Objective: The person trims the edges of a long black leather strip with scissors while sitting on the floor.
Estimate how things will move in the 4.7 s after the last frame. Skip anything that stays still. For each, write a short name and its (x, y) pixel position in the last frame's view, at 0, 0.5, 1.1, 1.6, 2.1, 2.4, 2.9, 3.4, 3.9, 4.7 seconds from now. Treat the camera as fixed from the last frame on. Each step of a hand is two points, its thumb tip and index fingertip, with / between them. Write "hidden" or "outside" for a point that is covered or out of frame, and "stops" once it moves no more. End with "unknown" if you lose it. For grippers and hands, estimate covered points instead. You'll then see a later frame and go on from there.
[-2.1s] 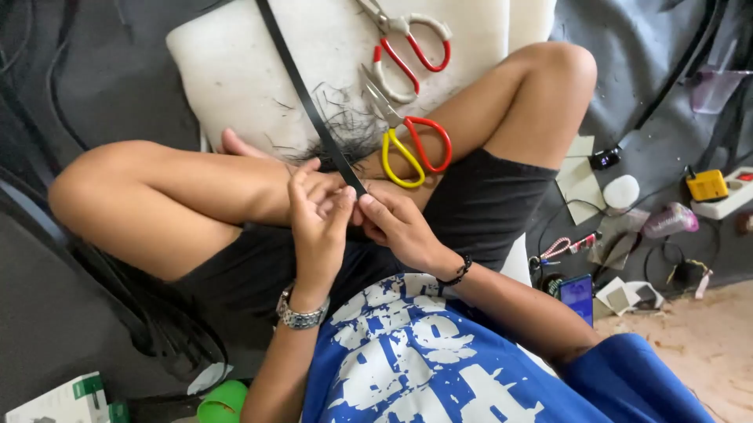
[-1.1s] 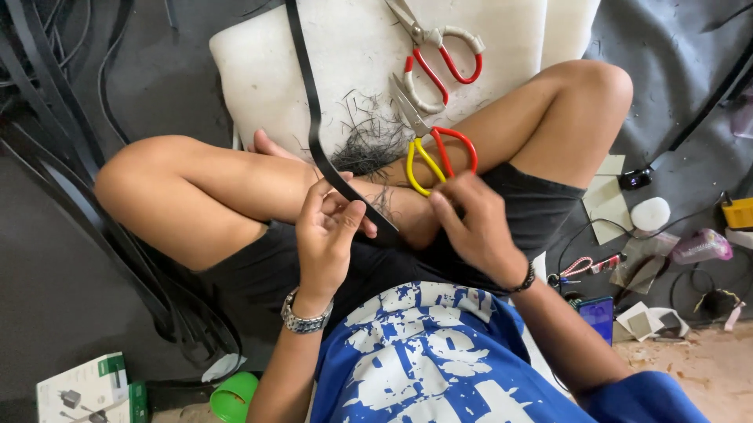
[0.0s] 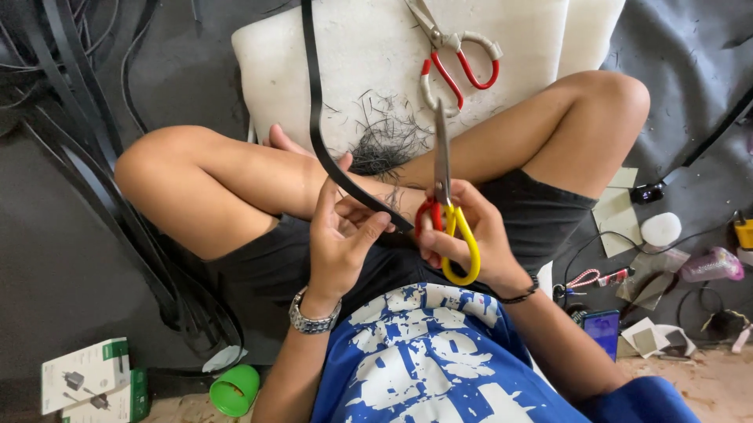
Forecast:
long black leather strip: (315, 129) (294, 125) (291, 129) (293, 130) (299, 133) (306, 136) (314, 138) (336, 139) (334, 142) (341, 149)
scissors with yellow and red handles: (445, 206) (435, 219) (420, 243) (423, 243) (427, 248) (430, 250) (431, 252) (433, 253) (433, 256) (430, 259)
left hand: (384, 217)/(340, 156) (372, 223)/(324, 163) (371, 232)/(325, 170) (373, 233)/(327, 170) (378, 232)/(334, 168) (384, 234)/(342, 170) (389, 238)/(350, 172) (398, 250)/(372, 175) (375, 218)/(360, 188) (384, 229)/(369, 202)
right hand: (424, 239)/(429, 189) (409, 225)/(419, 203) (404, 269)/(406, 231) (406, 265)/(409, 232) (413, 268)/(416, 240) (415, 269)/(419, 243) (415, 269)/(420, 245) (418, 270)/(424, 247) stops

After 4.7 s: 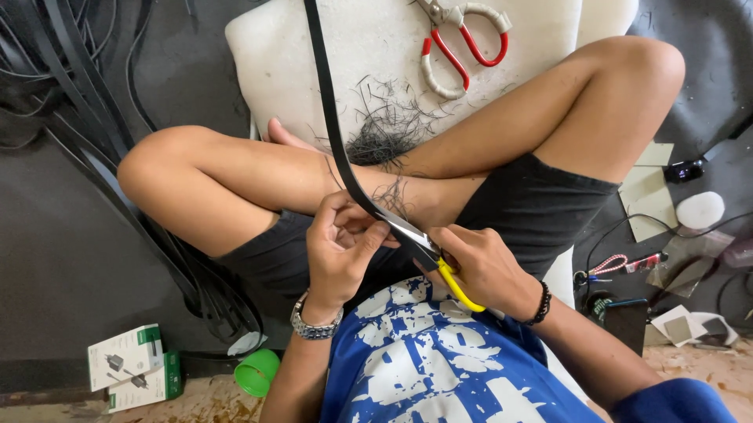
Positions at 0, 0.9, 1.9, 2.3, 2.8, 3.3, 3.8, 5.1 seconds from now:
long black leather strip: (337, 143) (349, 152) (342, 162) (343, 165) (352, 167) (358, 170) (371, 162) (356, 176)
scissors with yellow and red handles: (434, 254) (433, 254) (435, 256) (435, 257) (435, 259) (436, 259) (451, 253) (441, 250)
left hand: (385, 224)/(368, 197) (399, 237)/(382, 208) (377, 213)/(370, 201) (374, 214)/(369, 204) (388, 225)/(379, 212) (395, 231)/(387, 218) (396, 221)/(393, 208) (389, 215)/(375, 196)
right hand: (425, 265)/(426, 245) (437, 264)/(427, 247) (425, 268)/(423, 253) (430, 266)/(428, 256) (434, 261)/(428, 258) (431, 260)/(430, 260) (429, 256)/(433, 265) (431, 254)/(430, 250)

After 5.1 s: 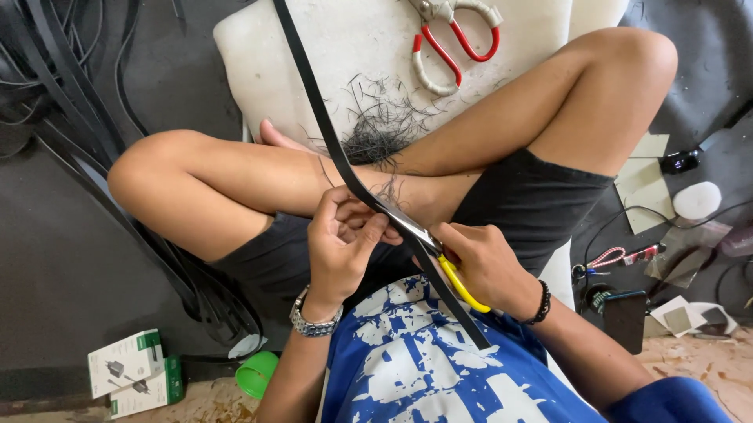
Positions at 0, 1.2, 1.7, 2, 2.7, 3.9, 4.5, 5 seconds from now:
long black leather strip: (351, 179) (356, 179) (362, 179) (359, 181) (350, 181) (364, 191) stops
scissors with yellow and red handles: (438, 250) (438, 250) (440, 250) (460, 240) (467, 257) (442, 254) stops
left hand: (384, 217)/(370, 198) (395, 226)/(379, 201) (402, 228)/(388, 205) (394, 224)/(380, 197) (358, 191)/(351, 176) (384, 220)/(382, 212) (375, 205)/(377, 203) (385, 213)/(385, 215)
right hand: (428, 255)/(427, 251) (433, 253)/(432, 250) (438, 252)/(434, 252) (442, 243)/(446, 252) (449, 268)/(449, 267) (438, 255)/(432, 256) (432, 260)/(433, 255) (438, 256)/(439, 256)

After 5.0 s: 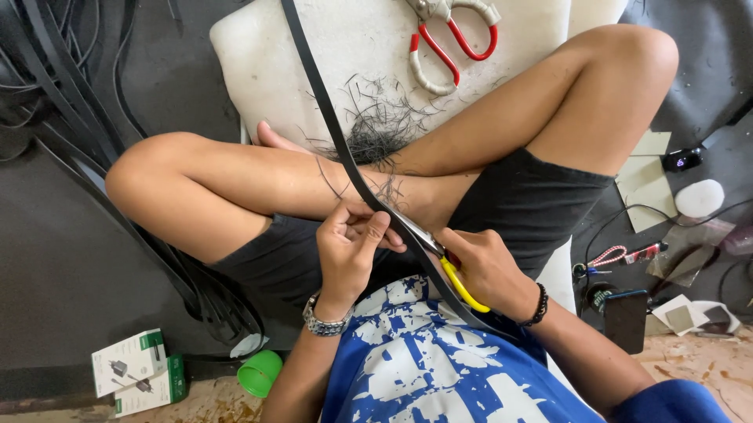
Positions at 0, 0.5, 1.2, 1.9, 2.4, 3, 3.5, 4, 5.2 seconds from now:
long black leather strip: (364, 190) (366, 189) (366, 188) (369, 199) (373, 202) (385, 203) (363, 198) (365, 199) (388, 210)
scissors with yellow and red handles: (439, 253) (439, 249) (478, 243) (441, 253) (440, 255) (452, 249) (447, 248) (430, 244) (444, 238)
left hand: (383, 213)/(383, 215) (387, 216)/(386, 220) (366, 194)/(364, 183) (383, 217)/(379, 215) (385, 221)/(383, 217) (399, 229)/(395, 225) (365, 203)/(358, 188) (373, 210)/(362, 195) (388, 218)/(381, 207)
right hand: (436, 256)/(438, 256) (433, 250)/(437, 256) (461, 252)/(460, 267) (436, 257)/(432, 253) (442, 255)/(434, 257) (431, 255)/(438, 266) (425, 250)/(432, 248) (421, 247)/(423, 239) (422, 243)/(426, 251)

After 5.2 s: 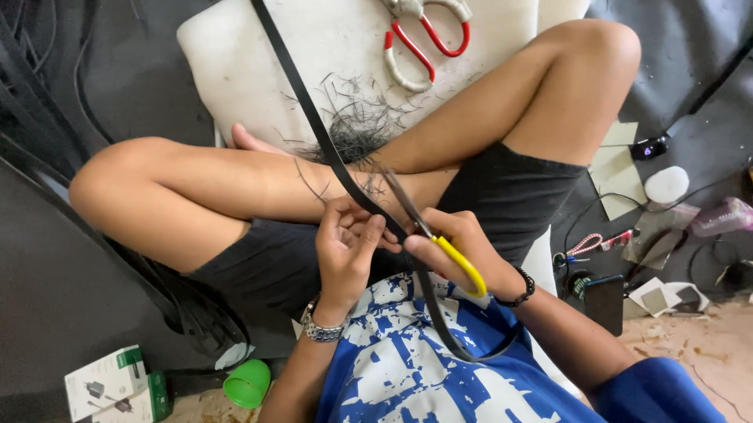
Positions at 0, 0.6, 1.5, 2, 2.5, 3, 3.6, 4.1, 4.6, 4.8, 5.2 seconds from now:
long black leather strip: (374, 209) (370, 212) (368, 209) (367, 210) (353, 209) (372, 201) (375, 216) (371, 217) (374, 223) (377, 221) (384, 223)
scissors with yellow and red handles: (431, 235) (426, 243) (421, 244) (421, 244) (446, 276) (487, 266) (452, 248) (424, 251) stops
left hand: (375, 217)/(367, 207) (354, 202)/(346, 189) (361, 210)/(356, 203) (365, 214)/(359, 205) (313, 181)/(303, 165) (344, 184)/(333, 158) (378, 225)/(365, 201) (366, 221)/(347, 202) (369, 226)/(351, 200) (376, 229)/(360, 202) (384, 228)/(369, 203)
right hand: (409, 241)/(413, 249) (416, 250)/(421, 242) (419, 245)/(416, 246) (419, 243)/(420, 248) (421, 285)/(419, 277) (474, 271)/(472, 260) (424, 257)/(427, 259) (410, 262)/(412, 243) (424, 256)/(420, 249) (419, 256)/(415, 247) (429, 249)/(422, 249)

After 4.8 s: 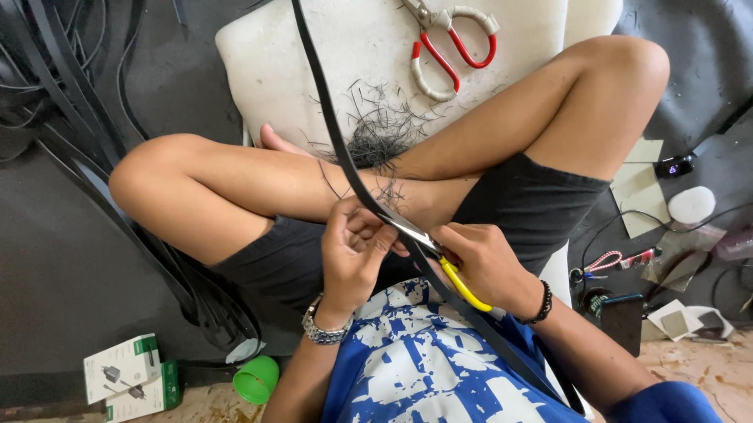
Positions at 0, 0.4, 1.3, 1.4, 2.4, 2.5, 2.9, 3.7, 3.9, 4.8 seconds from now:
long black leather strip: (391, 221) (397, 222) (394, 226) (393, 224) (389, 221) (389, 221) (391, 222) (341, 213) (340, 213) (332, 214)
scissors with yellow and red handles: (438, 251) (441, 253) (462, 249) (457, 258) (439, 257) (437, 257) (435, 258) (451, 253) (448, 258) (472, 253)
left hand: (389, 228)/(374, 201) (397, 227)/(383, 203) (362, 201)/(354, 182) (360, 198)/(350, 181) (385, 222)/(378, 209) (387, 224)/(380, 211) (387, 226)/(377, 202) (333, 209)/(323, 202) (334, 209)/(322, 204) (322, 211)/(299, 197)
right hand: (430, 257)/(427, 248) (440, 251)/(434, 251) (442, 253)/(444, 266) (439, 263)/(439, 263) (428, 264)/(428, 256) (425, 262)/(426, 254) (420, 264)/(421, 259) (450, 264)/(422, 272) (447, 275)/(420, 278) (449, 288)/(443, 269)

